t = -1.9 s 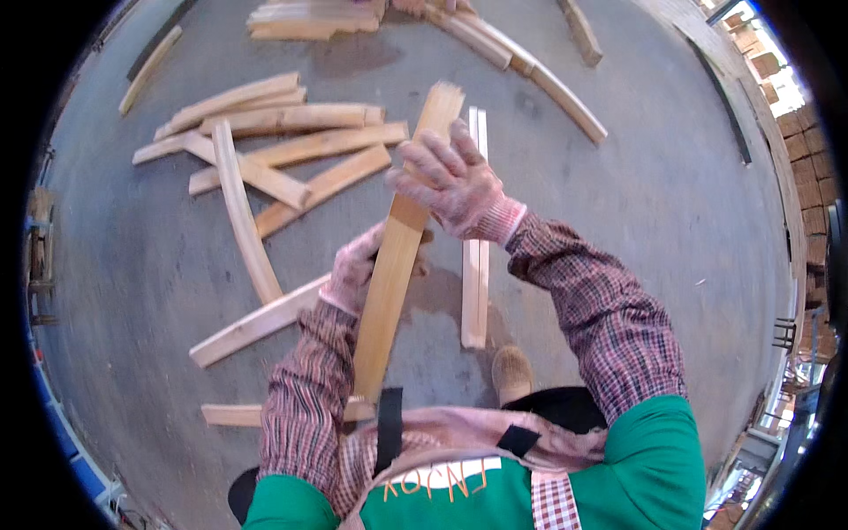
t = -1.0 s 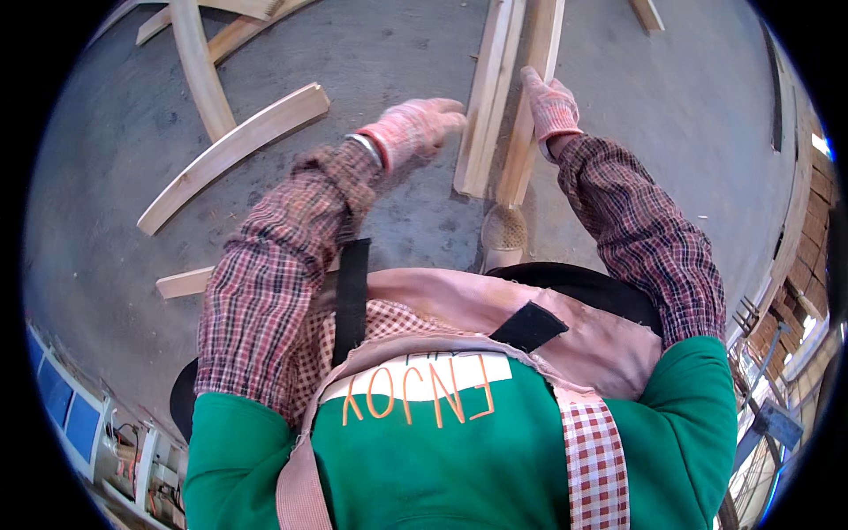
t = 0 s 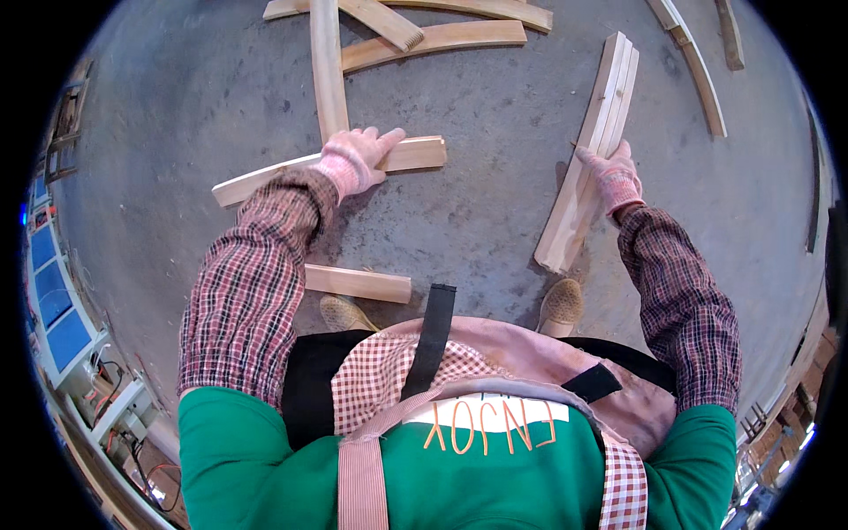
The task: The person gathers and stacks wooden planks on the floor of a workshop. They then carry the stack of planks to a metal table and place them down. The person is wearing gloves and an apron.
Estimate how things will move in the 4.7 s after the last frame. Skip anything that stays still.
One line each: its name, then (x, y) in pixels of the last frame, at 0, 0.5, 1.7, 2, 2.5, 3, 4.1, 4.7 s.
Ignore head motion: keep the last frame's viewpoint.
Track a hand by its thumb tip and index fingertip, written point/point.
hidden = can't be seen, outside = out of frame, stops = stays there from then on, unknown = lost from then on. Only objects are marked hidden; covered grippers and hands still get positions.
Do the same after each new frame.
light wooden plank: (600, 166) (592, 146) stops
pale wooden plank with knots: (329, 164) (309, 116) (517, 106) (558, 138) (559, 137) (566, 138) (556, 129) (556, 129)
long pale wooden plank: (327, 60) (327, 60) (327, 60) (327, 60) (327, 60) (327, 60) (325, 21) (291, 36)
left hand: (384, 175)/(400, 131) (480, 185)/(488, 165) (515, 174)/(503, 168) (524, 201)/(524, 190) (535, 220)/(523, 172) (536, 230)/(529, 177) (347, 75)/(297, 72) (321, 56)/(274, 56)
right hand: (582, 154)/(615, 142) (498, 185)/(501, 132) (539, 180)/(535, 175) (562, 137)/(555, 137) (545, 144)/(571, 124) (569, 125)/(611, 104) (579, 125)/(623, 113) (580, 123)/(621, 110)

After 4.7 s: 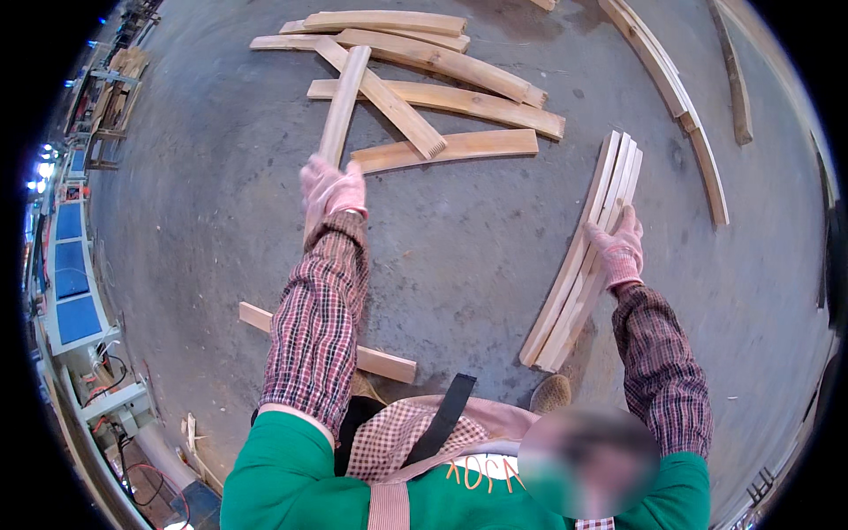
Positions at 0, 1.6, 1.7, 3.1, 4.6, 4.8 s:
long pale wooden plank: (334, 139) (325, 161) stops
smooth pale wooden plank: (386, 99) (649, 83) (643, 80) (674, 116) (643, 234) (654, 139)
left hand: (360, 165)/(319, 159) (608, 8)/outside (613, 7)/outside (618, 41)/(608, 22) (343, 411)/(338, 385) (374, 350)/(369, 315)
right hand: (588, 227)/(626, 206) (673, 139)/(687, 130) (672, 140)/(686, 130) (681, 166)/(699, 165) (654, 239)/(658, 240) (673, 143)/(676, 135)

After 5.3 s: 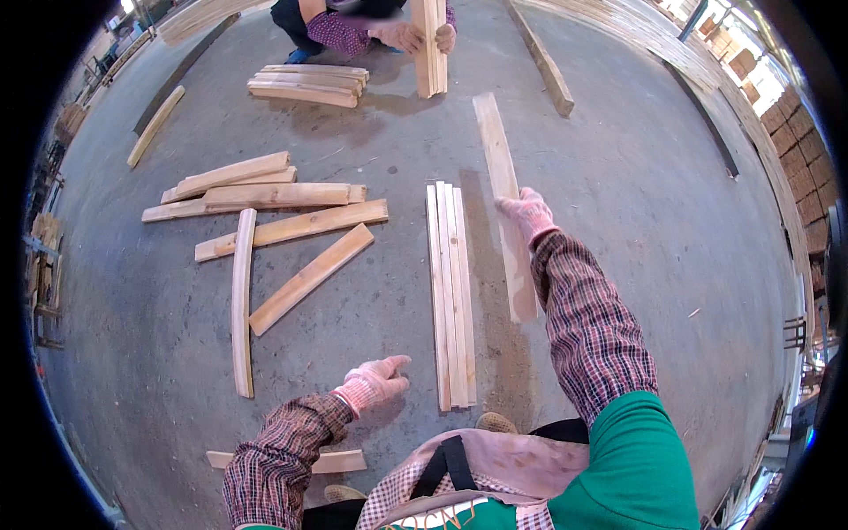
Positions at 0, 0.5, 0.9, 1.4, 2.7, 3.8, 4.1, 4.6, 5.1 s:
long pale wooden plank: (241, 302) (241, 302) (241, 302) (241, 302) (241, 302) (241, 302) (241, 302) (241, 302) (269, 288)
smooth pale wooden plank: (507, 205) (515, 228) (474, 220) (452, 226) (472, 302) (457, 306) stops
short tan wooden plank: (311, 277) (311, 277) (311, 277) (311, 277) (311, 277) (360, 307) (424, 307) (462, 329) (501, 309)
left hand: (401, 384)/(400, 360) (397, 377)/(392, 353) (466, 332)/(463, 320) (441, 352)/(445, 336) (445, 369)/(428, 359) (328, 313)/(367, 314) (390, 320)/(429, 322) (408, 365)/(421, 321) (284, 334)/(258, 323)
right hand: (498, 202)/(511, 202) (502, 222)/(513, 218) (473, 197)/(480, 198) (491, 114)/(493, 100) (468, 315)/(482, 309) (436, 287)/(455, 273) (418, 282)/(418, 278) (499, 313)/(499, 279) (492, 337)/(493, 336)

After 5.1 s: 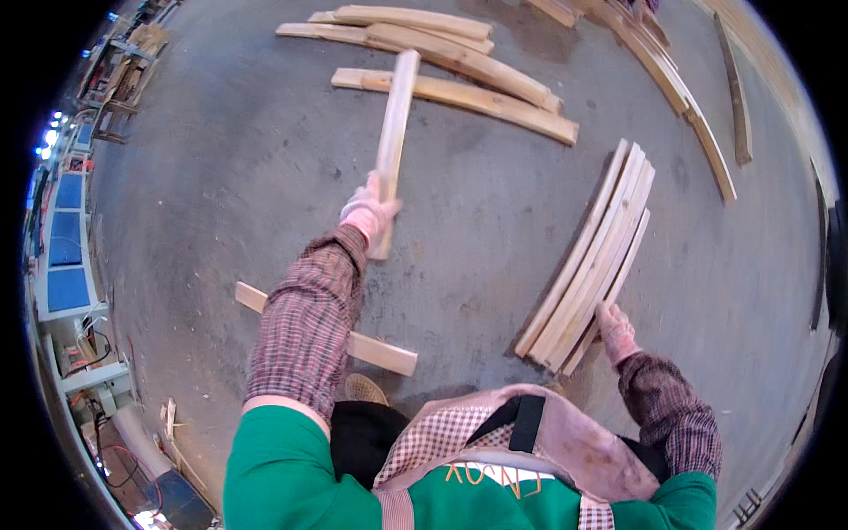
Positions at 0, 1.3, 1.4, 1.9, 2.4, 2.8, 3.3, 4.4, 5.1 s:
long pale wooden plank: (391, 152) (559, 224) (571, 226) (575, 234) (617, 156) stops
smooth pale wooden plank: (615, 270) (698, 306) (683, 292) (631, 251) (671, 191) stops
short tan wooden plank: (615, 294) (620, 271) stops
plain tan wooden plank: (325, 333) (325, 333) (325, 333) (325, 333) (298, 322) (328, 257) (543, 119) (655, 227) (675, 205)
long golden wooden plank: (458, 95) (458, 95) (458, 95) (458, 95) (458, 95) (458, 95) (458, 95) (458, 95) (526, 81)
left hand: (404, 203)/(376, 180) (532, 281)/(521, 250) (544, 284)/(533, 263) (564, 300)/(564, 272) (349, 356)/(365, 318) (423, 303)/(437, 285) (577, 341)/(587, 328) (447, 92)/(449, 78) (469, 100)/(453, 83)
right hand: (596, 315)/(595, 313) (710, 289)/(707, 282) (688, 284)/(683, 276) (636, 241)/(640, 229) (671, 226)/(681, 213) (527, 238)/(531, 195) (578, 212)/(564, 189) (620, 252)/(638, 251) (617, 57)/(629, 43)

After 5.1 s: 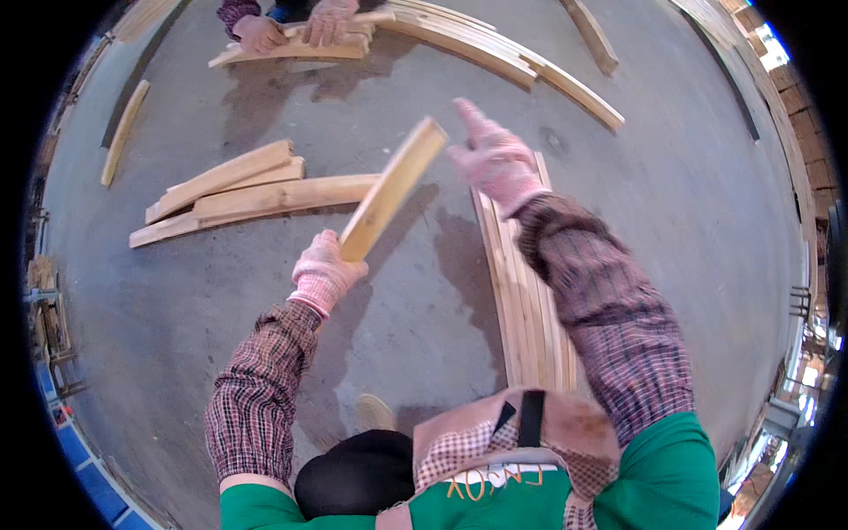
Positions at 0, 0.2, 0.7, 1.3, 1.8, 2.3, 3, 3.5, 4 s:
long golden wooden plank: (387, 196) (394, 256) (473, 268) (462, 270) (479, 259) (494, 263) stops
knotty brownish wooden plank: (282, 196) (282, 196) (282, 196) (381, 193) (394, 261) (479, 268) (488, 263) stops
short light wooden plank: (220, 175) (220, 175) (220, 175) (220, 175) (220, 175) (220, 175) (223, 177) (292, 232) (373, 279)
left hand: (357, 266)/(334, 250) (403, 250)/(385, 240) (367, 193)/(372, 173) (376, 226)/(367, 194) (412, 194)/(403, 190) (349, 191)/(349, 171) (261, 160)/(260, 131) (365, 251)/(364, 232) (432, 329)/(419, 283)
right hand: (455, 148)/(460, 111) (564, 219)/(583, 196) (519, 298)/(566, 261) (473, 342)/(451, 331) (498, 338)/(492, 328) (489, 354)/(480, 324) (501, 354)/(494, 326) (493, 353)/(497, 326) (461, 336)/(454, 325)

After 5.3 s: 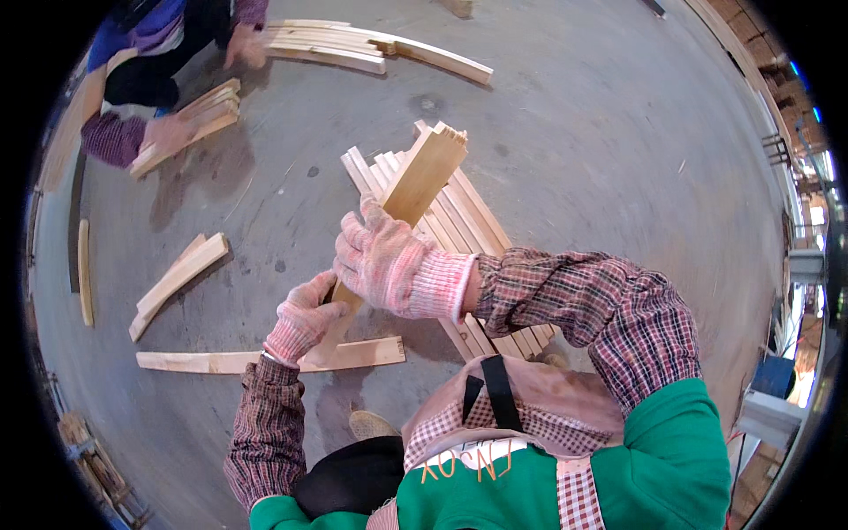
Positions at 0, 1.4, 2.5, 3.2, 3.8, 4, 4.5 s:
long finger-jointed wooden plank: (269, 360) (269, 360) (269, 360) (237, 380) (235, 388) stops
short light wooden plank: (387, 232) (535, 220) (494, 215) stops
cream wooden plank: (182, 272) (182, 262) (285, 305) (343, 269) (403, 264) (404, 264) (414, 256)
left hand: (344, 308)/(346, 277) (226, 237)/(218, 215) (347, 314)/(338, 288) (324, 383)/(309, 360) (432, 308)/(432, 295) (303, 265)/(300, 255) (209, 259)/(201, 233)
right hand: (371, 278)/(353, 260) (527, 249)/(540, 239) (378, 276)/(383, 279) (443, 294)/(431, 283) (434, 311)/(415, 280) (427, 312)/(408, 281) (440, 312)/(423, 283)

